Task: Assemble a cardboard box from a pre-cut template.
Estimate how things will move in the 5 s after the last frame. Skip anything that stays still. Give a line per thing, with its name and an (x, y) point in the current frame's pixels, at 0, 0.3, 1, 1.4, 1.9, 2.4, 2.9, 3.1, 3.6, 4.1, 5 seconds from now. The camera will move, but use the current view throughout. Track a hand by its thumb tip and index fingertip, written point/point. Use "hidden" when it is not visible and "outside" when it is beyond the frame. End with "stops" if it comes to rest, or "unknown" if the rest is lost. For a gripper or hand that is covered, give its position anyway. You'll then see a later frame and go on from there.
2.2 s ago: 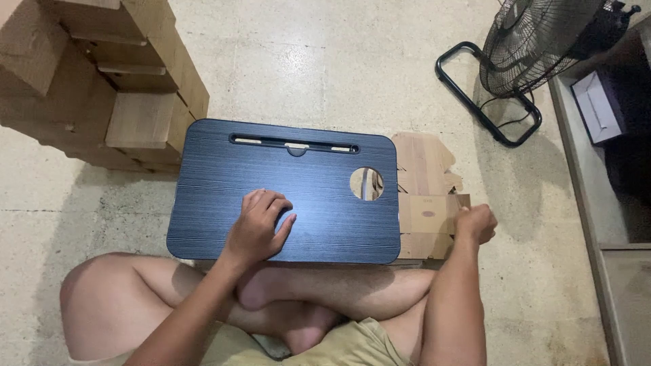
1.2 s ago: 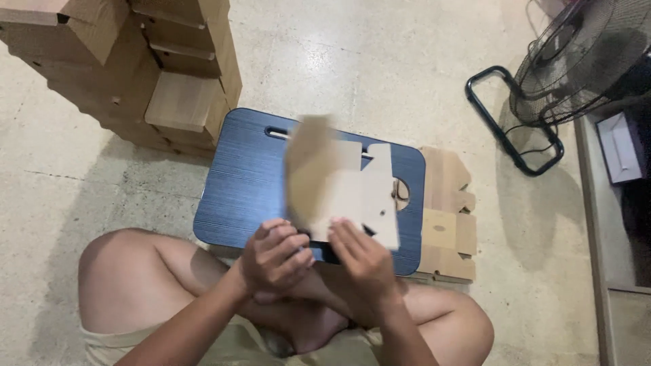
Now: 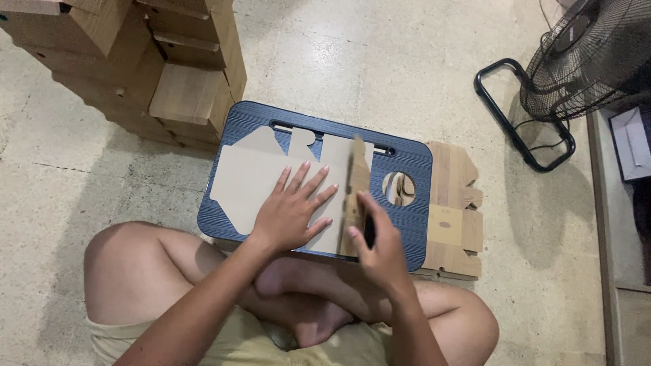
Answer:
wood-patterned cardboard box template: (303, 191) (302, 192) (302, 192) (325, 194) (322, 196) (312, 196) (314, 197) (314, 197) (313, 197) (312, 194) (331, 199)
left hand: (331, 221)/(337, 188) (331, 221)/(336, 187) (332, 220)/(333, 183) (281, 188)/(286, 171) (305, 203)/(310, 185) (258, 168)/(262, 152) (306, 226)/(309, 200) (302, 222)/(301, 197) (278, 206)/(270, 184) (268, 191)/(265, 180) (326, 220)/(318, 194)
right hand: (348, 231)/(359, 195) (333, 232)/(343, 209) (333, 226)/(370, 192) (403, 219)/(405, 208) (352, 241)/(344, 206) (330, 232)/(333, 208) (328, 232)/(332, 208) (326, 231)/(332, 207) (306, 258)/(310, 219) (323, 254)/(316, 231) (400, 216)/(417, 190)

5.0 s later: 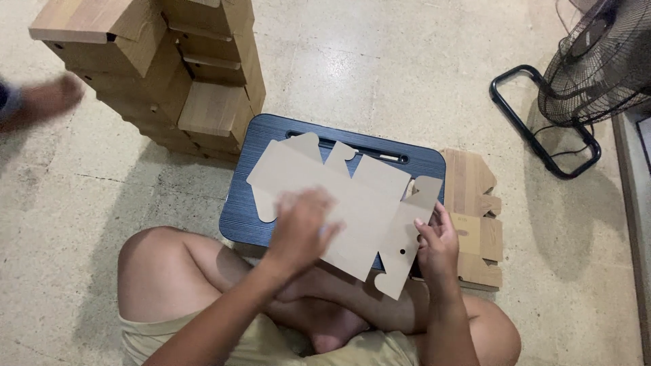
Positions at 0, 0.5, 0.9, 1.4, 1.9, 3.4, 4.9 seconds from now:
wood-patterned cardboard box template: (346, 205) (339, 203) (356, 212) (358, 212) (352, 210) (370, 206) (345, 205)
left hand: (341, 226)/(333, 200) (274, 186)/(238, 163) (312, 219)/(311, 191) (346, 257)/(327, 210) (320, 239)/(301, 196) (368, 253)/(361, 225) (277, 238)/(269, 195)
right hand: (414, 223)/(431, 197) (409, 206)/(435, 175) (401, 207)/(426, 176) (399, 210)/(422, 178) (355, 232)/(358, 213) (378, 230)/(382, 206) (335, 268)/(328, 214)

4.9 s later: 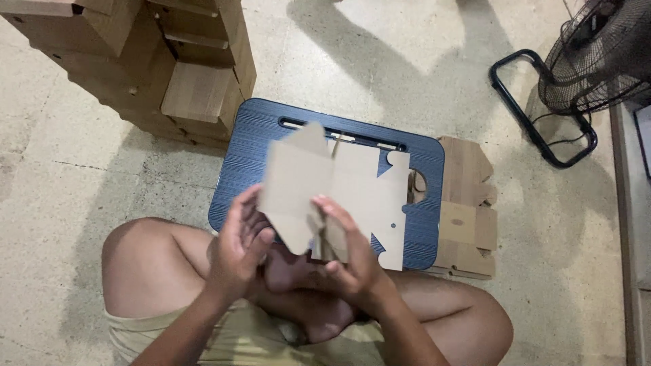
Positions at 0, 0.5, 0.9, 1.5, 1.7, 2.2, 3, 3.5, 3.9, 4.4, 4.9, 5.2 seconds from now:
wood-patterned cardboard box template: (341, 198) (326, 198) (320, 195) (307, 191) (308, 191) (308, 190) (309, 191) (309, 192) (310, 191) (313, 189) stops
left hand: (268, 234)/(259, 187) (265, 212)/(238, 180) (370, 243)/(367, 200) (348, 223)/(355, 196) (346, 220)/(356, 197) (344, 220)/(356, 197) (345, 219)/(356, 197) (331, 210)/(347, 193) (297, 207)/(310, 199) (302, 206)/(314, 186) (300, 202)/(313, 186) (305, 208)/(313, 184)
right hand: (330, 266)/(323, 208) (377, 209)/(405, 178) (381, 198)/(410, 172) (389, 247)/(378, 221) (377, 226)/(388, 203) (383, 210)/(408, 176) (394, 185)/(400, 169) (396, 204)/(384, 189) (323, 273)/(320, 228) (352, 211)/(347, 189) (378, 189)/(365, 174) (339, 197)/(340, 140)

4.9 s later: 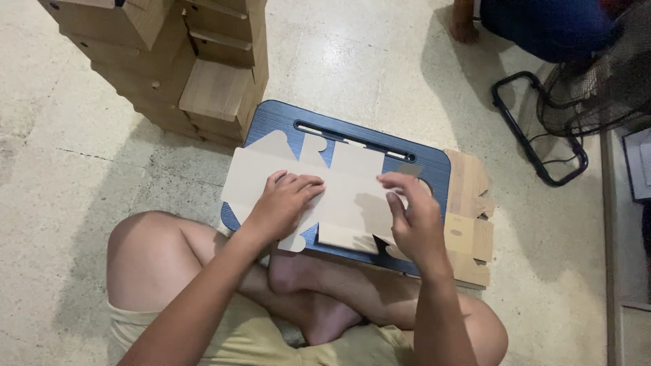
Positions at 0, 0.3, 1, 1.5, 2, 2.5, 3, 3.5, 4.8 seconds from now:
left hand: (310, 204)/(323, 189) (315, 211)/(323, 187) (317, 213)/(322, 188) (302, 195)/(313, 180) (284, 203)/(289, 182) (285, 203)/(285, 178) (289, 206)/(286, 180) (284, 198)/(285, 181) (260, 194)/(252, 162)
right hand: (390, 196)/(380, 181) (348, 201)/(352, 146) (355, 181)/(358, 143) (343, 206)/(345, 186) (299, 243)/(293, 223) (308, 211)/(314, 180) (308, 176)/(306, 128) (294, 204)/(303, 182) (274, 200)/(278, 175)

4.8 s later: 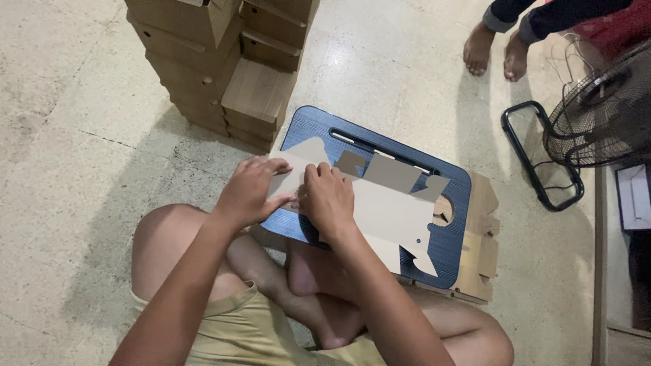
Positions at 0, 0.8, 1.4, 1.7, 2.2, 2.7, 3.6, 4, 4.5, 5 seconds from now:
wood-patterned cardboard box template: (351, 203) (354, 204) (354, 207) (358, 206) (364, 203) (364, 205) (362, 203) (372, 201) (381, 223) (388, 229)
left hand: (292, 197)/(287, 165) (291, 182)/(291, 171) (294, 183)/(291, 178) (327, 213)/(324, 192) (374, 225)/(377, 221) (379, 223)/(389, 221) (382, 225)/(388, 229) (347, 209)/(343, 194) (364, 220)/(367, 209) (402, 237)/(402, 233)
right hand: (303, 204)/(311, 180) (296, 173)/(305, 173) (379, 226)/(366, 188) (415, 291)/(424, 242) (429, 243)/(426, 243) (411, 231)/(414, 226) (408, 234)/(406, 238) (410, 231)/(412, 237) (434, 235)/(435, 235) (426, 243)/(427, 242)

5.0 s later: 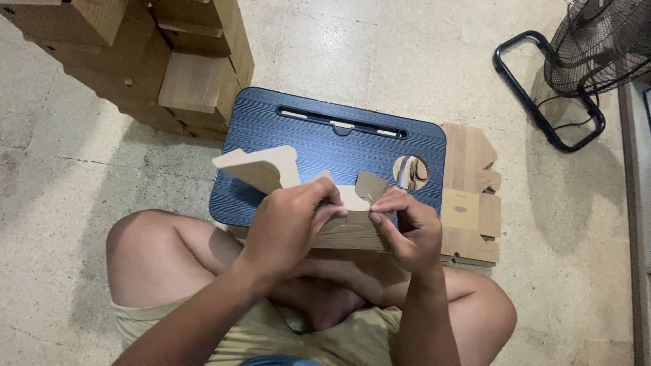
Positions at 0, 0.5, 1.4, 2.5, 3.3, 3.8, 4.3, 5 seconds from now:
wood-patterned cardboard box template: (325, 203) (324, 207) (328, 206) (330, 202) (348, 194) (351, 203) (359, 214) (362, 212)
left hand: (339, 211)/(336, 206) (342, 220)/(341, 219) (329, 207)/(341, 209) (342, 220)/(354, 215) (304, 229)/(303, 182) (335, 224)/(344, 183) (306, 219)/(310, 217) (310, 208)/(315, 204)
right hand: (372, 213)/(372, 211) (359, 216)/(362, 216) (364, 215)/(366, 216) (370, 215)/(374, 216) (367, 244)/(389, 189) (337, 251)/(348, 236) (360, 215)/(375, 212) (405, 199)/(417, 193)

